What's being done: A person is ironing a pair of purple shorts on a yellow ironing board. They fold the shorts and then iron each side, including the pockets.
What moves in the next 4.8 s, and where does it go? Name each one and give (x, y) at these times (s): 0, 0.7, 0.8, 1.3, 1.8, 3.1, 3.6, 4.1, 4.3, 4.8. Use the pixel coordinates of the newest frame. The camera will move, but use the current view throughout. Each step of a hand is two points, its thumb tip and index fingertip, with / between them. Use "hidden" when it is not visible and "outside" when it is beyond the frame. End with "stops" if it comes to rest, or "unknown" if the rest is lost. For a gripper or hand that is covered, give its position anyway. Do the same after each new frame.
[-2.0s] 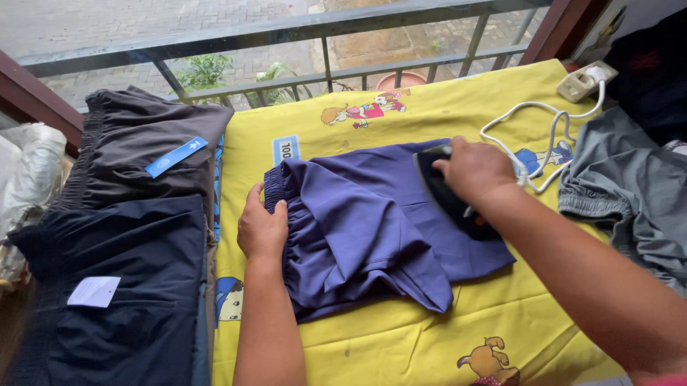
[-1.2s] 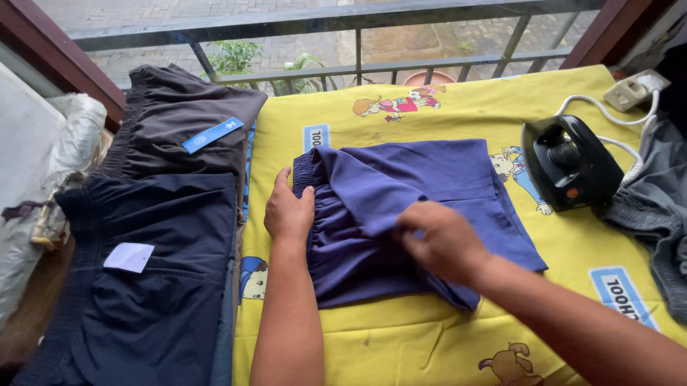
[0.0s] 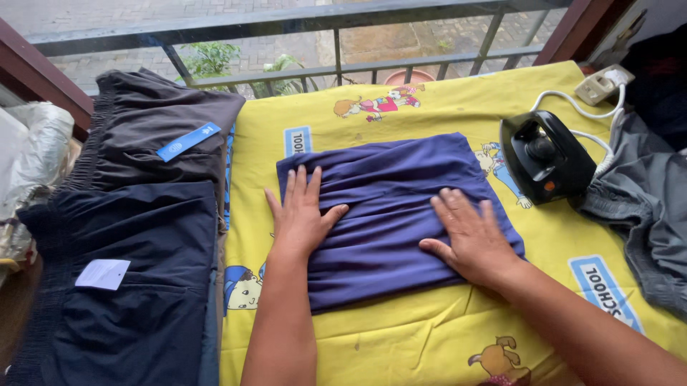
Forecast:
purple shorts: (397, 220) (395, 224) (393, 223) (400, 223) (390, 190) (406, 252) (389, 198) (401, 210) (402, 229) (399, 228)
left hand: (344, 208)/(317, 169) (352, 211)/(320, 174) (353, 212)/(321, 176) (298, 178)/(294, 147) (278, 149)/(287, 135) (321, 219)/(299, 240) (314, 193)/(291, 183) (318, 266)/(282, 229) (305, 252)/(263, 226) (304, 176)/(269, 155)
right hand: (423, 245)/(434, 201) (374, 190)/(371, 161) (377, 184)/(382, 156) (447, 155)/(444, 142) (475, 120)/(462, 111) (460, 211)/(457, 189) (469, 172)/(492, 118) (502, 250)/(506, 212) (500, 249)/(507, 213) (420, 183)/(432, 155)

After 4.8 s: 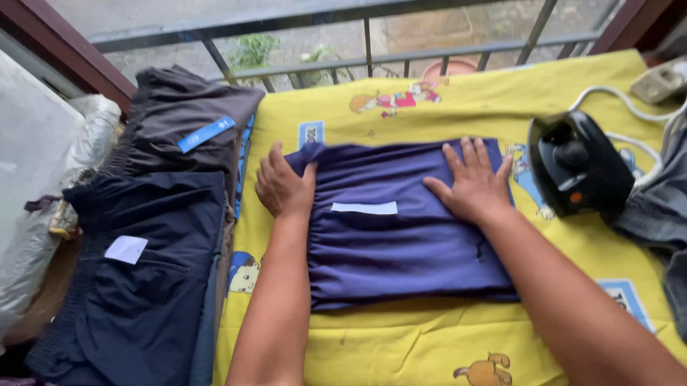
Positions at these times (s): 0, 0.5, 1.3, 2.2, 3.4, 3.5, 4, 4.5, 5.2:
black iron with white cord: (580, 163) (580, 163) (450, 184) (468, 181) (353, 169) (375, 168) (468, 170) (501, 243) (447, 252)
left hand: (312, 166)/(278, 145) (402, 229)/(364, 175) (422, 266)/(381, 197) (440, 303)/(425, 228) (344, 222)/(319, 186) (346, 222)/(320, 190) (348, 220)/(320, 193) (355, 224)/(324, 191) (336, 270)/(298, 232)
right hand: (430, 179)/(447, 149) (480, 158)/(499, 125) (417, 168)/(442, 159) (447, 172)/(471, 168) (325, 160)/(345, 143) (348, 160)/(369, 143) (432, 151)/(469, 147) (476, 212)/(515, 215) (417, 233)/(452, 231)

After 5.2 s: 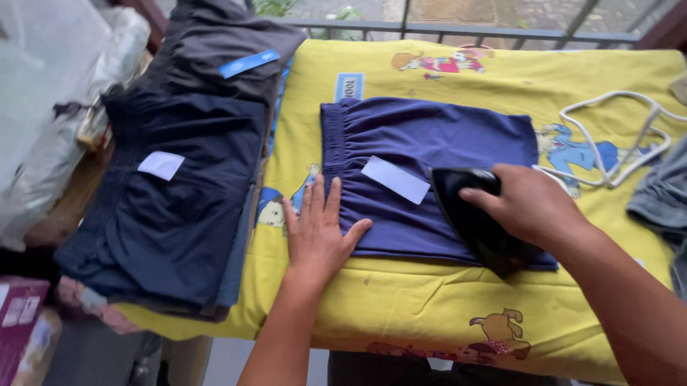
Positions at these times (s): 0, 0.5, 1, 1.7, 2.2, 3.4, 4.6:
black iron with white cord: (485, 218) (412, 220) (360, 225) (508, 205) (522, 149) (620, 192) (522, 234)
left hand: (369, 220)/(336, 178) (300, 202)/(284, 166) (309, 237)/(280, 168) (458, 238)/(433, 171) (469, 250)/(428, 183) (436, 119)/(423, 107) (399, 219)/(395, 184)
right hand: (462, 194)/(495, 198) (395, 213)/(413, 196) (333, 226)/(341, 207) (491, 191)/(515, 180) (507, 123)/(532, 120) (606, 155)/(619, 176) (499, 222)/(522, 219)

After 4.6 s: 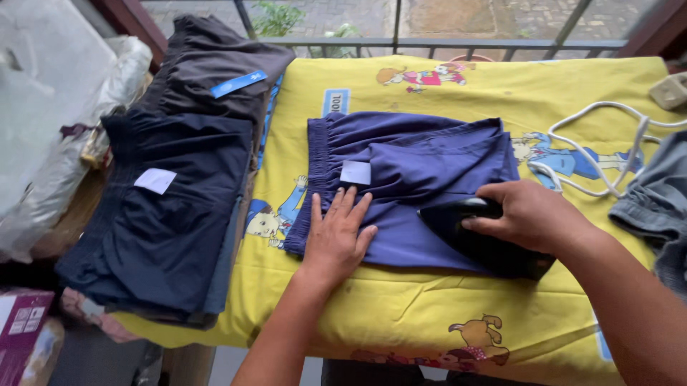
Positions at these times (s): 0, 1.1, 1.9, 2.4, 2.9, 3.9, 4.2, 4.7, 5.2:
purple shorts: (408, 193) (406, 191) (408, 191) (401, 195) (417, 195) (427, 199) (413, 200) (403, 190) (402, 200)
black iron with white cord: (488, 236) (399, 248) (381, 250) (493, 224) (499, 181) (490, 176) (470, 172) (420, 155) (384, 137)
left hand: (375, 228)/(370, 195) (295, 234)/(284, 225) (351, 229)/(343, 200) (459, 272)/(447, 226) (447, 200)/(442, 184) (445, 219)/(430, 221) (359, 170)/(336, 143) (393, 183)/(389, 158) (334, 166)/(349, 146)
right hand: (465, 225)/(488, 222) (384, 255)/(384, 239) (348, 239)/(352, 232) (475, 195)/(503, 189) (483, 145)/(511, 145) (477, 152)/(494, 147) (453, 157)/(465, 148) (400, 142)/(412, 130) (360, 121)/(374, 111)

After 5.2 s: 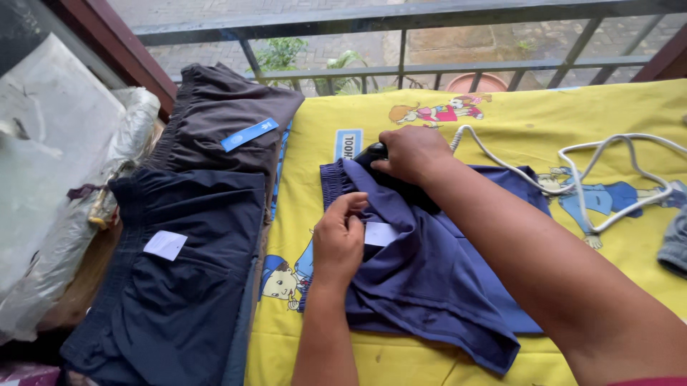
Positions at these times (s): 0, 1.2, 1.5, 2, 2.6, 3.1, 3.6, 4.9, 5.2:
purple shorts: (429, 255) (438, 252) (438, 252) (436, 250) (431, 250) (429, 249) (433, 249) (442, 241) (456, 244)
black iron with white cord: (399, 177) (540, 214) (590, 202) (619, 158) (635, 167) stops
left hand: (352, 218)/(367, 196) (372, 228)/(364, 199) (374, 229)/(365, 200) (375, 227)/(366, 201) (383, 233)/(363, 199) (383, 235)/(363, 200) (395, 247)/(367, 204) (388, 288)/(408, 279) (319, 245)/(324, 226)
right hand: (375, 164)/(388, 151) (524, 187)/(554, 182) (578, 169)/(611, 170) (646, 167)/(657, 175) (417, 213)/(418, 210) (407, 246)/(408, 212) (464, 255)/(465, 222) (470, 162)/(457, 161) (559, 163)/(551, 166)

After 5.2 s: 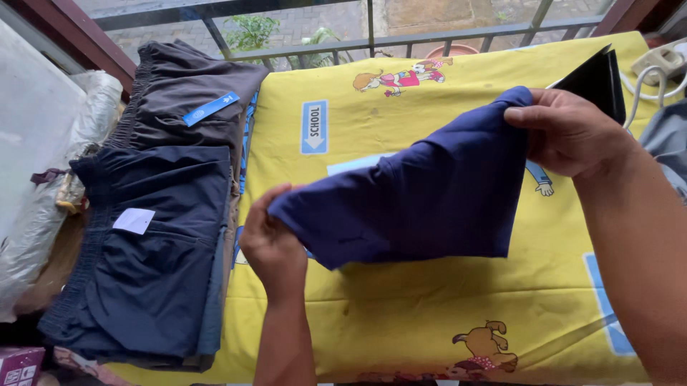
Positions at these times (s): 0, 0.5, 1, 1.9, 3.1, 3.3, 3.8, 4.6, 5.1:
purple shorts: (413, 198) (414, 50) (400, 167) (396, 174) (409, 170) (402, 174) (398, 172) stops
black iron with white cord: (590, 91) (590, 91) (590, 91) (590, 91) (554, 116) (461, 162) (449, 152) (456, 171) (420, 166)
left hand: (284, 208)/(286, 189) (291, 89)/(302, 76) (309, 206)/(325, 202) (340, 139)/(328, 123) (380, 170)/(380, 151) (387, 162)/(378, 139) (404, 203)/(374, 155) (404, 201)/(373, 152) (336, 154)/(316, 138)
right hand: (509, 116)/(502, 120) (521, 64)/(521, 32) (476, 175)/(488, 153) (433, 128)/(444, 89) (553, 102)/(581, 105) (444, 138)/(473, 134) (425, 127)/(452, 119) (450, 144)/(482, 155) (412, 142)/(438, 137)

